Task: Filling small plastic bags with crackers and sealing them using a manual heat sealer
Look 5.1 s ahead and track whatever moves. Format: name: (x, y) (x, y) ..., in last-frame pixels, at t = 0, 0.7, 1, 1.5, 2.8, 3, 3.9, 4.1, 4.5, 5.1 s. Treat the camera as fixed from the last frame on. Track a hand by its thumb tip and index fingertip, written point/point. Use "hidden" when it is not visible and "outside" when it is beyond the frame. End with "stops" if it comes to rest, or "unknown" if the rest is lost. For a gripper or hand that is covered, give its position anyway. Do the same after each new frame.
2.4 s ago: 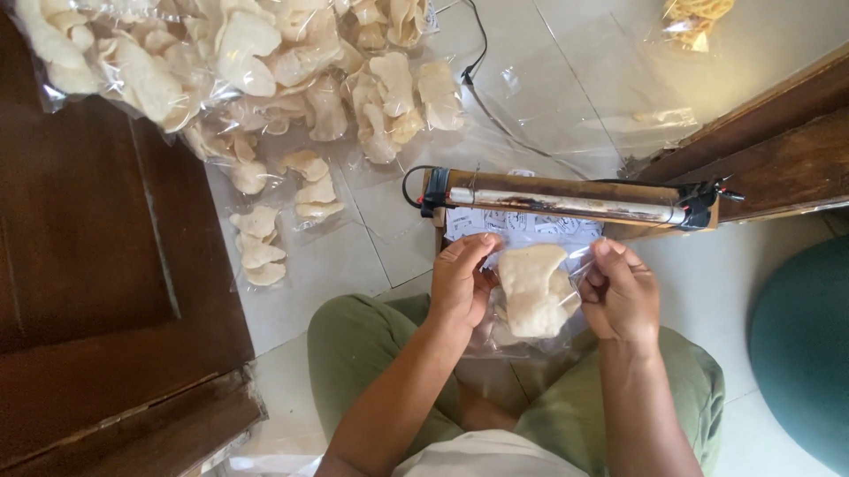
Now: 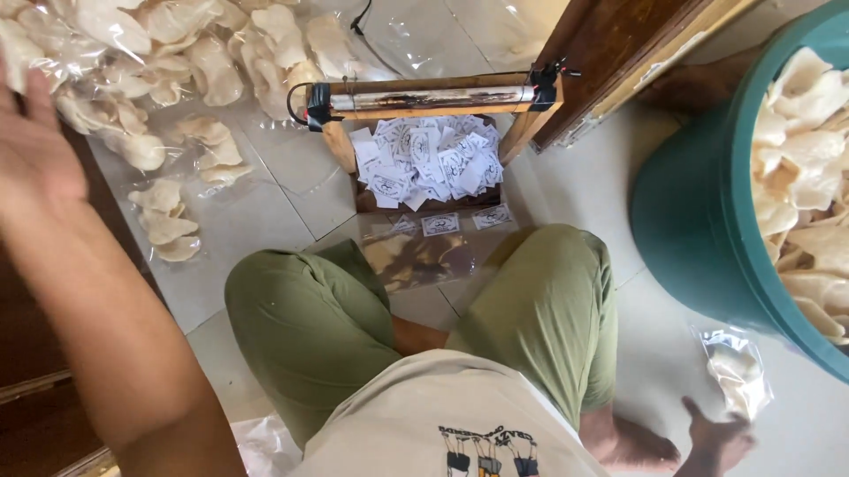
clear bag of white crackers: (734, 375) (569, 321) (507, 301) (479, 273) (479, 247) (470, 244) (469, 238) (469, 236) (459, 259) hidden
left hand: outside (288, 238)/(258, 193) (466, 355)/(486, 272) (416, 295)/(412, 271) (418, 211)/(412, 214) (400, 172)/(399, 178) (400, 152)/(394, 157) (396, 151)/(392, 157) (376, 232)/(375, 226) outside
right hand: (684, 398)/(731, 417) (671, 351)/(667, 341) (520, 334)/(507, 277) (491, 282)/(498, 276) (496, 196)/(499, 202) (488, 168)/(490, 174) (488, 139)/(491, 146) (490, 141)/(491, 148) (492, 226)/(489, 217) (540, 349)/(533, 339)

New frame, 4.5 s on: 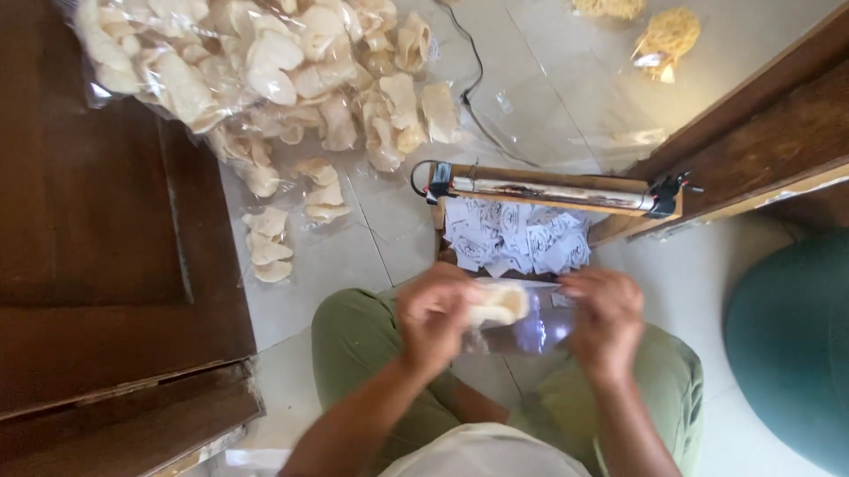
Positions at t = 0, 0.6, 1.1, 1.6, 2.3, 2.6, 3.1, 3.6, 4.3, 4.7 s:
small clear plastic cracker bag: hidden hidden hidden (490, 330) (516, 351) (506, 374) (520, 381) (524, 368) (530, 351) (535, 354)
left hand: (468, 290)/(469, 284) outside outside (495, 344)/(488, 327) (514, 356)/(519, 354) (488, 424)/(521, 377) (528, 400)/(536, 375) (520, 397)/(526, 395) (509, 393)/(498, 383) (518, 356)/(522, 354)
right hand: (572, 300)/(571, 291) (591, 430)/(584, 417) (602, 408)/(604, 386) (622, 455)/(649, 420) (570, 409)/(622, 365) (558, 401)/(552, 360) (557, 411)/(554, 402) (822, 376)/outside outside outside

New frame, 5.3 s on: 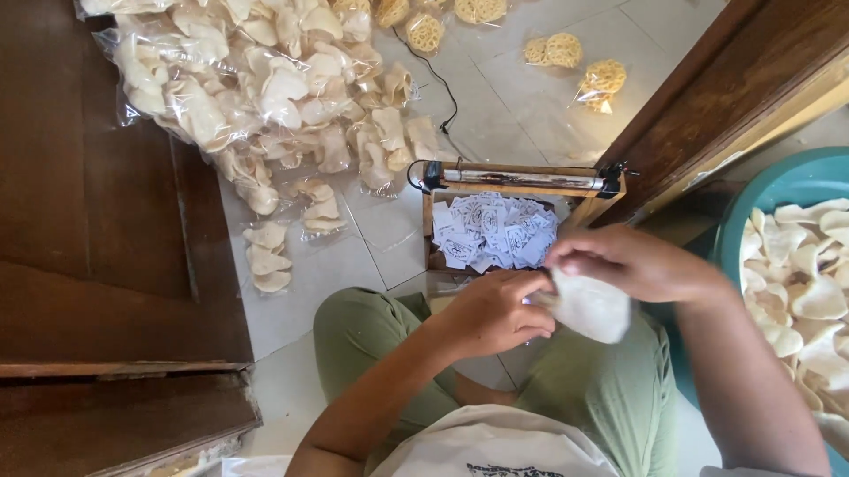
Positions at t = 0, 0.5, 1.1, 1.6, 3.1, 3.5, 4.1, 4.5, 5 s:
small clear plastic cracker bag: (537, 315) (530, 330) (561, 380) (534, 315) (549, 276) (546, 279) (544, 284) (552, 293) (550, 290)
white cracker: (589, 303) (561, 292) (574, 352) (560, 289) (544, 274) (541, 278) hidden hidden hidden
handful of white crackers: hidden hidden hidden hidden hidden (770, 211) (610, 262) (585, 253) (564, 269)
left hand: (544, 329)/(548, 328) (539, 320)/(543, 313) (567, 356)/(566, 349) (549, 306)/(548, 299) (530, 305)/(533, 235) (527, 309)/(531, 241) (527, 304)/(532, 243) (520, 326)/(538, 254) (530, 328)/(542, 253)
right hand: (567, 266)/(548, 265) (561, 287)/(538, 253) (584, 341)/(571, 313) (563, 282)/(562, 255) (818, 272)/(822, 263) (829, 239)/(848, 207) (643, 261)/(616, 239) (605, 230)/(579, 204) (572, 238)/(571, 229)

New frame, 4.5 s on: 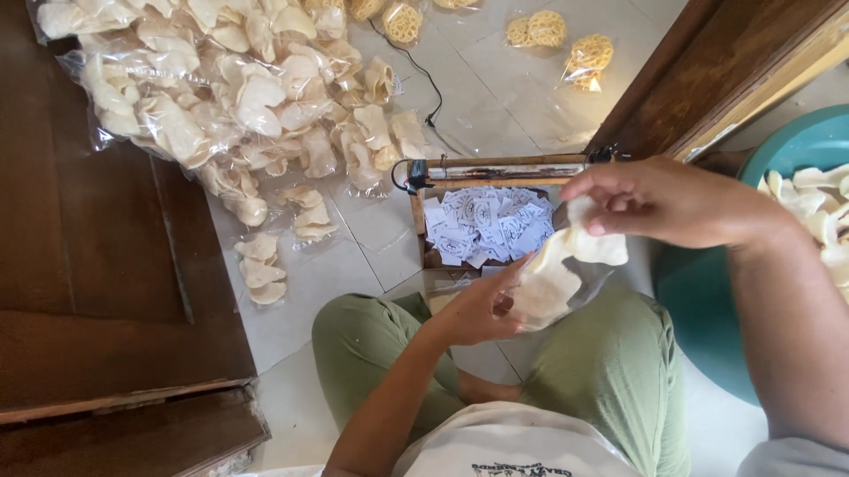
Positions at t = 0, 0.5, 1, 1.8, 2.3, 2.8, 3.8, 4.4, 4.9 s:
small clear plastic cracker bag: (544, 294) (541, 292) (537, 352) (533, 275) (527, 279) (506, 284) (498, 303) (523, 307) (510, 307)
handful of white crackers: (573, 254) (552, 271) hidden hidden hidden hidden hidden hidden hidden
white cracker: hidden hidden hidden hidden hidden hidden hidden (548, 276) (512, 276)
left hand: (514, 329)/(528, 255) (522, 332)/(533, 252) (518, 384)/(525, 345) (496, 267)/(521, 232) (498, 268)/(534, 231) (470, 273)/(511, 234) (471, 288)/(502, 259) (519, 332)/(529, 271) (514, 288)/(518, 261)
right hand: (592, 230)/(564, 204) (559, 239)/(559, 230) (531, 310)/(541, 319) (765, 254)/(774, 235) unknown

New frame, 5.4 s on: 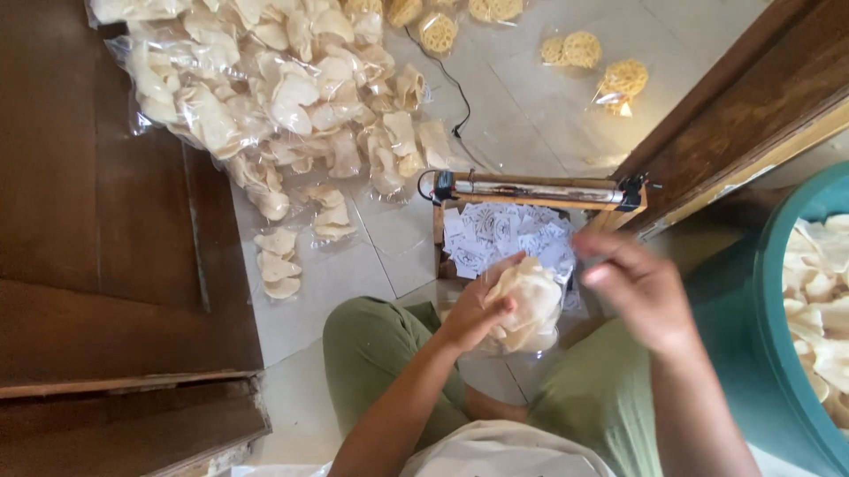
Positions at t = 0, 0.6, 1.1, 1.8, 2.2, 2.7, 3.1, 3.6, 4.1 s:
small clear plastic cracker bag: (527, 305) (536, 317) (543, 318) (549, 303) (542, 313) (536, 284) (525, 287) (526, 258) (526, 244)
left hand: (520, 302)/(530, 252) (509, 296)/(522, 275) (520, 277)/(515, 281) (527, 284)/(533, 279) (511, 278)/(508, 280) (508, 275)/(515, 268) (498, 255)/(495, 256) (488, 217)/(484, 222) (491, 208)/(485, 213)
right hand: (589, 282)/(585, 243) (571, 297)/(570, 289) (599, 281)/(596, 296) (605, 295)/(603, 298) (606, 290)/(612, 293) (573, 285)/(575, 279) (574, 262)/(576, 267) (567, 222)/(568, 226) (572, 210)/(573, 213)

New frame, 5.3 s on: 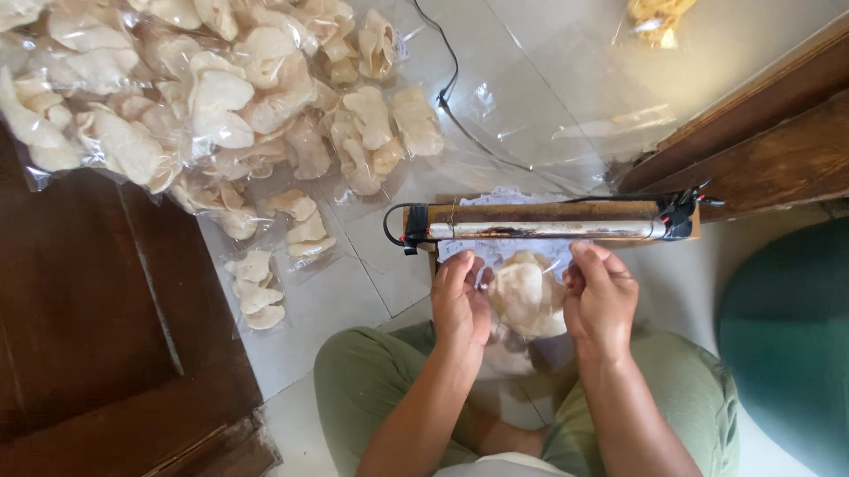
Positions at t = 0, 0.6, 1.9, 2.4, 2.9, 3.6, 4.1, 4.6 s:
small clear plastic cracker bag: (528, 293) (411, 406) hidden hidden hidden hidden hidden hidden
empty clear plastic bag: hidden hidden (504, 450) (504, 450) (504, 450) (509, 352) (533, 424) outside
left hand: (469, 254)/(463, 258) (406, 355)/(404, 350) (301, 462)/(334, 411) unknown
right hand: (580, 247)/(584, 252) (612, 372)/(611, 368) outside unknown

